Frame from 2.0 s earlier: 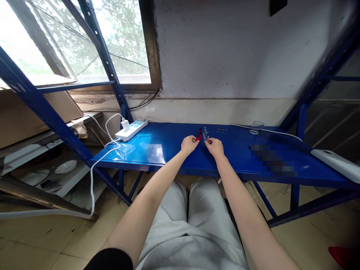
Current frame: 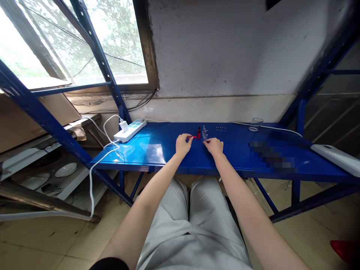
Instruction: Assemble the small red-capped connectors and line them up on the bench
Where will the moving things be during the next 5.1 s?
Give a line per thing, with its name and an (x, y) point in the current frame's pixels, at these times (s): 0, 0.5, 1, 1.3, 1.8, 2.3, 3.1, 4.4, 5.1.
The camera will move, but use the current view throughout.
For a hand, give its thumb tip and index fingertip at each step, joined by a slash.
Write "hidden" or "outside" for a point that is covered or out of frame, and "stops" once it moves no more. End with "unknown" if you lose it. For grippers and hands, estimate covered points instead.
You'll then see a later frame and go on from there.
red connector cap: (195, 137) (192, 138) (194, 139) (194, 138) (194, 141) (191, 139) (178, 134) (166, 132) (166, 134)
small metal connector: (205, 140) (204, 139) (200, 139) (199, 139) (197, 142) hidden hidden hidden (166, 138)
left hand: (192, 137)/(192, 137) (190, 138)/(190, 138) (190, 138)/(191, 138) (190, 138)/(190, 138) (192, 141)/(192, 140) (194, 141)/(193, 140) (182, 136)/(180, 137) (176, 142)/(174, 143) (199, 138)/(200, 132)
right hand: (205, 141)/(206, 142) (204, 140)/(204, 143) (202, 141)/(202, 143) (202, 141)/(201, 143) (199, 142)/(198, 143) (195, 142)/(194, 141) (193, 143)/(193, 141) (209, 138)/(207, 140) (206, 142)/(203, 141)

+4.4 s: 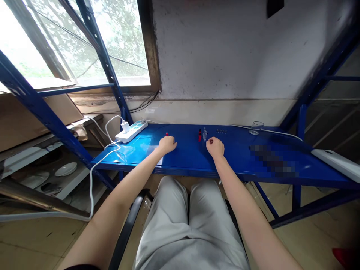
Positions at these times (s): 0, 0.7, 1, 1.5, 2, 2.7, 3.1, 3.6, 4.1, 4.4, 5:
red connector cap: (200, 138) (200, 138) (198, 139) (190, 140) (191, 140) (192, 140) (197, 141) (198, 142) (198, 141) (198, 141) (169, 137)
left hand: (176, 144)/(174, 145) (199, 141)/(201, 135) (197, 139)/(198, 140) (190, 140)/(189, 141) (190, 140)/(189, 141) (189, 140)/(188, 140) (195, 142)/(195, 140) (195, 142)/(195, 143) (196, 142)/(196, 142) (195, 140)/(196, 140) (170, 134)/(171, 135)
right hand: (209, 141)/(208, 142) (206, 144)/(204, 144) (205, 144)/(203, 142) (203, 144)/(202, 141) (202, 141)/(202, 142) (204, 137)/(204, 140) (203, 137)/(203, 139) (204, 139)/(200, 138) (204, 143)/(200, 139) stops

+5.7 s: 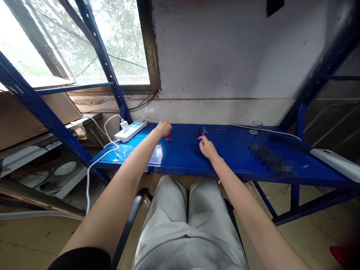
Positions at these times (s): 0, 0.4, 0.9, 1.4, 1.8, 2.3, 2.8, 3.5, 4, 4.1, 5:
black connector cap: (199, 135) (199, 135) (199, 135) (199, 135) (199, 135) (198, 136) (195, 139) (190, 139) (191, 139) (191, 139) (193, 138)
left hand: (168, 133)/(170, 133) (169, 132)/(170, 133) (169, 133)/(170, 133) (180, 129)/(182, 125) (199, 140)/(201, 128) (196, 137)/(199, 133) (194, 139)/(195, 138) (188, 139)/(187, 139) stops
right hand: (201, 143)/(198, 139) (201, 143)/(198, 139) (201, 143)/(198, 139) (207, 140)/(204, 139) (212, 139)/(208, 138) (210, 140)/(207, 139) (203, 142)/(202, 139) (198, 141)/(202, 137) (204, 136)/(203, 137) (204, 136)/(203, 137) (205, 134)/(206, 137)

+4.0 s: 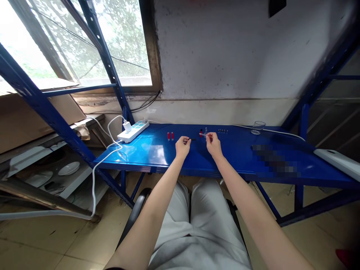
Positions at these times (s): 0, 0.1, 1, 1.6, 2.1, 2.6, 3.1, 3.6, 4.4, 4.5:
black connector cap: (193, 140) (193, 139) (196, 138) (198, 139) (198, 139) (197, 139) (197, 139) (195, 135) (177, 135) (177, 135)
small metal connector: (203, 135) (201, 137) (202, 137) (203, 138) (201, 137) hidden hidden hidden (177, 139) (177, 139)
left hand: (190, 140)/(189, 140) (190, 140)/(189, 140) (193, 139)/(192, 138) (195, 140)/(194, 140) (196, 141)/(195, 141) (196, 140)/(194, 140) (195, 140)/(194, 140) (195, 133)/(194, 132) (173, 135)/(178, 134) (173, 136)/(178, 134)
right hand: (207, 136)/(206, 137) (206, 136)/(206, 137) (207, 134)/(208, 137) (208, 134)/(209, 136) (202, 140)/(204, 136) (206, 141)/(202, 137) (206, 141)/(201, 138) (203, 141)/(198, 137) stops

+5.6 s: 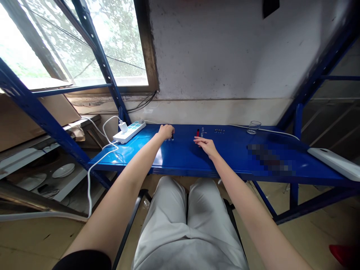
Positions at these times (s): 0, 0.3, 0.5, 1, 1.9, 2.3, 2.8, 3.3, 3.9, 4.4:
red connector cap: (198, 134) (198, 134) (198, 134) (198, 134) (197, 134) (196, 135) (187, 138) stops
small metal connector: (202, 134) (202, 134) (202, 134) (202, 134) (202, 134) (202, 134) (202, 134) (201, 135) (195, 138) (194, 138)
left hand: (170, 136)/(174, 135) (170, 135)/(173, 134) (170, 135)/(174, 134) (173, 130)/(175, 128) (197, 138)/(199, 128) (193, 135)/(196, 135) (185, 138)/(185, 138) stops
right hand: (198, 142)/(194, 141) (198, 142)/(194, 141) (198, 143)/(194, 141) (200, 141)/(196, 140) (209, 140)/(205, 138) (207, 141)/(203, 139) (199, 142)/(200, 138) (197, 140)/(199, 137) (199, 137)/(198, 137) (199, 135)/(199, 138)

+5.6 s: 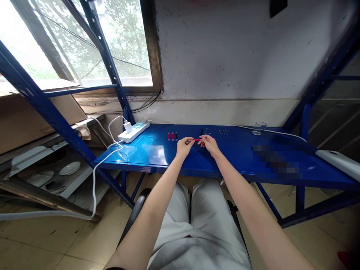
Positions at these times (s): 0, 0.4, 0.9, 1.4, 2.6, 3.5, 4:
red connector cap: (197, 140) (201, 139) (182, 135) stops
small metal connector: (201, 140) (193, 139) (183, 139) stops
left hand: (195, 141)/(194, 139) (200, 138)/(200, 137) (182, 132)/(182, 132) (180, 133)/(181, 134) (180, 133)/(181, 133) (192, 138)/(194, 137) (192, 140)/(193, 141)
right hand: (201, 136)/(200, 138) (205, 135)/(203, 134) (206, 134)/(203, 133) (206, 135)/(203, 133) (205, 135)/(202, 135) (216, 133)/(212, 134) (205, 136)/(208, 136)

